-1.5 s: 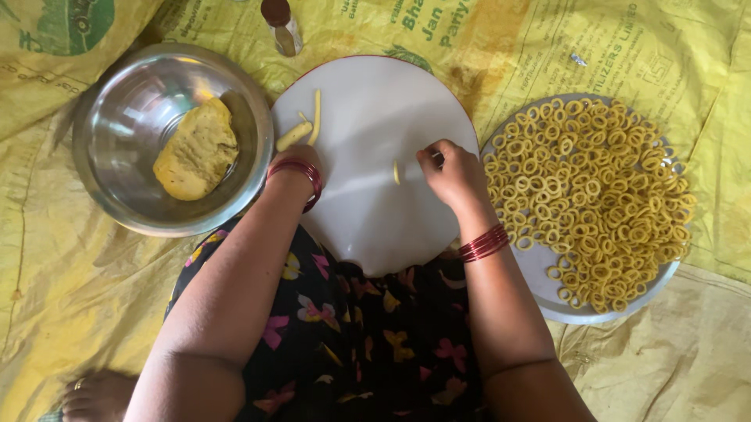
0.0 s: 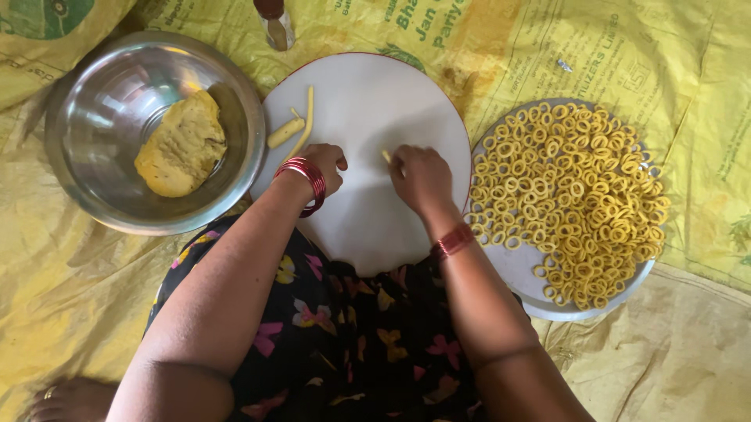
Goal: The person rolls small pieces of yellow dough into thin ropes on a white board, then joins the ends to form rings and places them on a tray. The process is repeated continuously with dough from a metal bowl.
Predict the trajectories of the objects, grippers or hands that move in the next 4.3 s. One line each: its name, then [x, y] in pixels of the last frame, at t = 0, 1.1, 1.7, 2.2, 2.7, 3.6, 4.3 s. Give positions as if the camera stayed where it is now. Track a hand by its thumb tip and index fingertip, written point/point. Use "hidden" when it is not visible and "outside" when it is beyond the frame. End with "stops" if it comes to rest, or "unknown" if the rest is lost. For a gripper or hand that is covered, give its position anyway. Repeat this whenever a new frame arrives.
small yellow dough piece: [387, 157] [411, 162] [418, 161] [424, 160] [412, 164] hidden hidden
left hand: [335, 179]/[342, 167] [315, 170]/[325, 166] [309, 174]/[324, 168] [311, 173]/[320, 169] [316, 176]/[318, 169] [323, 172]/[321, 167] [327, 169]/[322, 164]
right hand: [394, 166]/[396, 163] [422, 125]/[451, 103] [404, 130]/[434, 101] [345, 168]/[359, 131] [451, 119]/[484, 102] [431, 129]/[460, 108] [383, 164]/[421, 133]

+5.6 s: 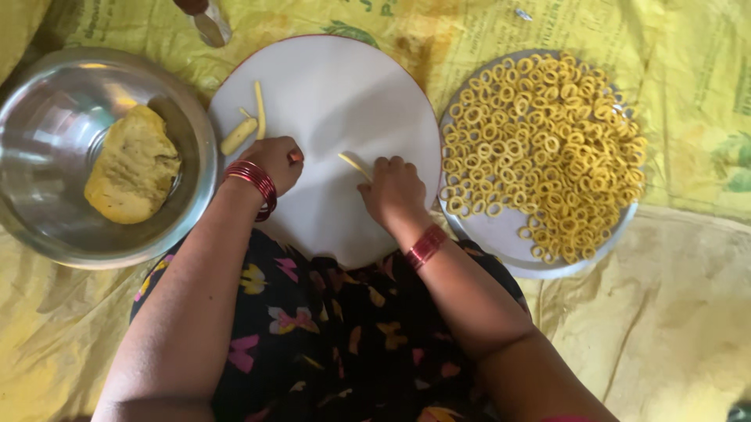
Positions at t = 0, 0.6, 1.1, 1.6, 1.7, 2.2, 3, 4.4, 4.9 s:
small yellow dough piece: [354, 165] [348, 174] [342, 182] [345, 178] [346, 180] [338, 187] [342, 183] [324, 180] [318, 182]
left hand: [296, 161]/[296, 161] [332, 163]/[326, 172] [331, 170]/[339, 194] [338, 178]/[335, 180] [338, 173]/[335, 175] [337, 173]/[341, 172] [341, 183]/[343, 177] [318, 163]/[322, 170] [319, 166]/[324, 170]
right hand: [362, 187]/[383, 174] [345, 205]/[346, 194] [368, 174]/[361, 169] [364, 180]/[363, 172] [356, 186]/[355, 178] [335, 204]/[340, 193] [387, 161]/[388, 152] [388, 167]/[382, 164] [389, 168]/[382, 164]

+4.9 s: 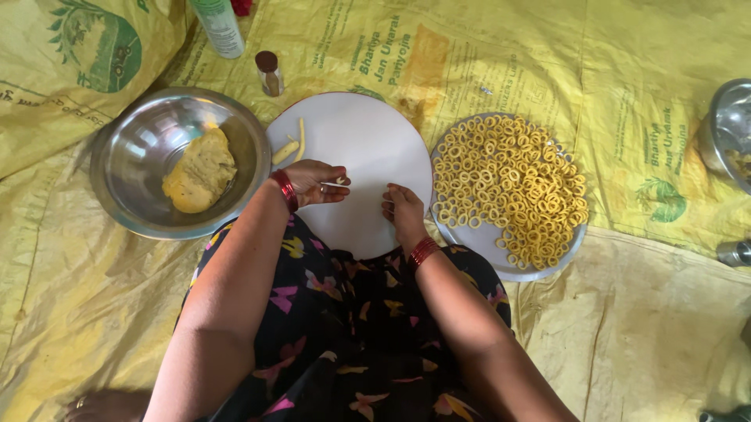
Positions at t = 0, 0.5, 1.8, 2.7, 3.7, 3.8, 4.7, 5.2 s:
small yellow dough piece: [340, 179] [342, 172] [335, 174] [340, 174] [442, 179] [455, 183] hidden hidden
left hand: [342, 169]/[344, 177] [338, 160]/[342, 170] [336, 153]/[336, 163] [340, 164]/[343, 171] [358, 189]/[349, 187] [357, 188]/[349, 185] [339, 176]/[333, 175] [314, 179]/[310, 175]
right hand: [393, 188]/[388, 187] [393, 190]/[388, 188] [395, 190]/[390, 188] [392, 189]/[387, 185] [438, 181]/[441, 171] [451, 187]/[454, 178] [452, 193]/[451, 191] [402, 191]/[400, 178]

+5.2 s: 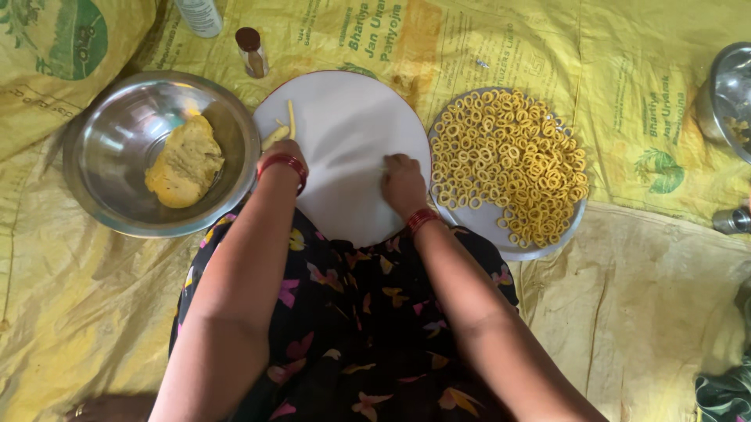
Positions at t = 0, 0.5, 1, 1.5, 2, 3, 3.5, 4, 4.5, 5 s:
small yellow dough piece: [372, 173] [365, 177] [357, 181] [357, 177] [352, 177] [370, 164] [370, 164] [368, 179] [368, 163] [364, 169]
left hand: [297, 164]/[292, 160] [336, 179]/[337, 177] [344, 173]/[348, 165] [338, 169]/[330, 160] [332, 173]/[326, 165] [331, 177]/[324, 169] [333, 177]/[327, 169] [332, 176]/[325, 167] [330, 177]/[323, 170] [334, 182]/[325, 176]
right hand: [390, 173]/[387, 160] [383, 165]/[384, 161] [369, 181]/[370, 176] [368, 177]/[371, 172] [367, 180]/[366, 174] [359, 193]/[380, 163] [358, 194]/[379, 163] [377, 207]/[395, 181] [360, 192]/[379, 160] [356, 201]/[373, 168]

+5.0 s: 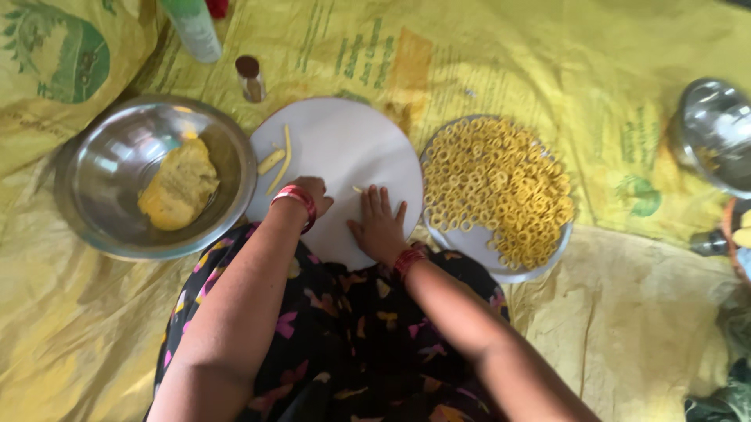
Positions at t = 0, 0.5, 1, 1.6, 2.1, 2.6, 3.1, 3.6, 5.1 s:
small yellow dough piece: [359, 190] [352, 199] [359, 203] [367, 209] [362, 202] [357, 195] [360, 204] [361, 211] [346, 205]
left hand: [330, 202]/[321, 196] [329, 205]/[321, 198] [324, 198]/[315, 197] [326, 196]/[318, 194] [326, 196]/[317, 194] [327, 196]/[320, 191] [326, 196]/[320, 191] [329, 196]/[323, 189] [346, 198]/[346, 205]
right hand: [351, 221]/[368, 189] [344, 232]/[355, 200] [332, 236]/[347, 200] [331, 239]/[340, 206] [340, 212]/[353, 179] [334, 229]/[343, 196] [331, 243]/[336, 208] [332, 249]/[335, 215] [353, 211]/[352, 209]

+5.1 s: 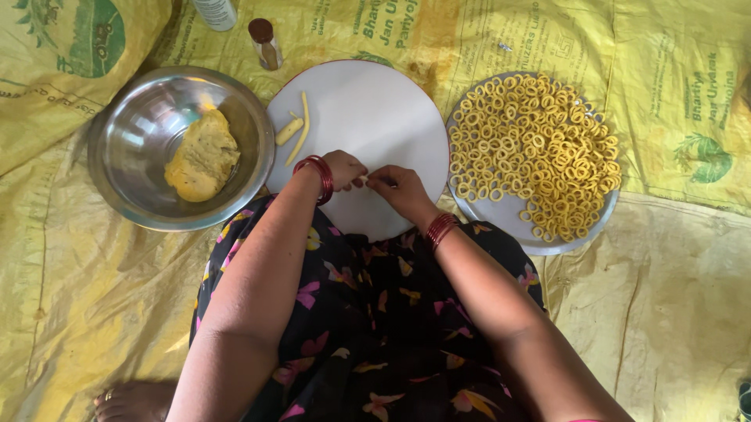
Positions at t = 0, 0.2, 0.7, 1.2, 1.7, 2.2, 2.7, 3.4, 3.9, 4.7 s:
left hand: [364, 169]/[365, 177] [361, 174]/[359, 185] [359, 161]/[359, 167] [360, 157]/[362, 156] [365, 151]/[363, 155] [365, 155]/[367, 158] [366, 163]/[366, 169] [369, 167]/[367, 172] [372, 159]/[371, 170] [377, 149]/[375, 169]
right hand: [371, 183]/[370, 180] [374, 177]/[369, 175] [369, 188]/[367, 176] [372, 180]/[372, 178] [371, 179]/[370, 172] [380, 169]/[376, 158] [378, 167]/[375, 160] [377, 165]/[370, 154] [386, 163]/[381, 160] [385, 165]/[377, 159]

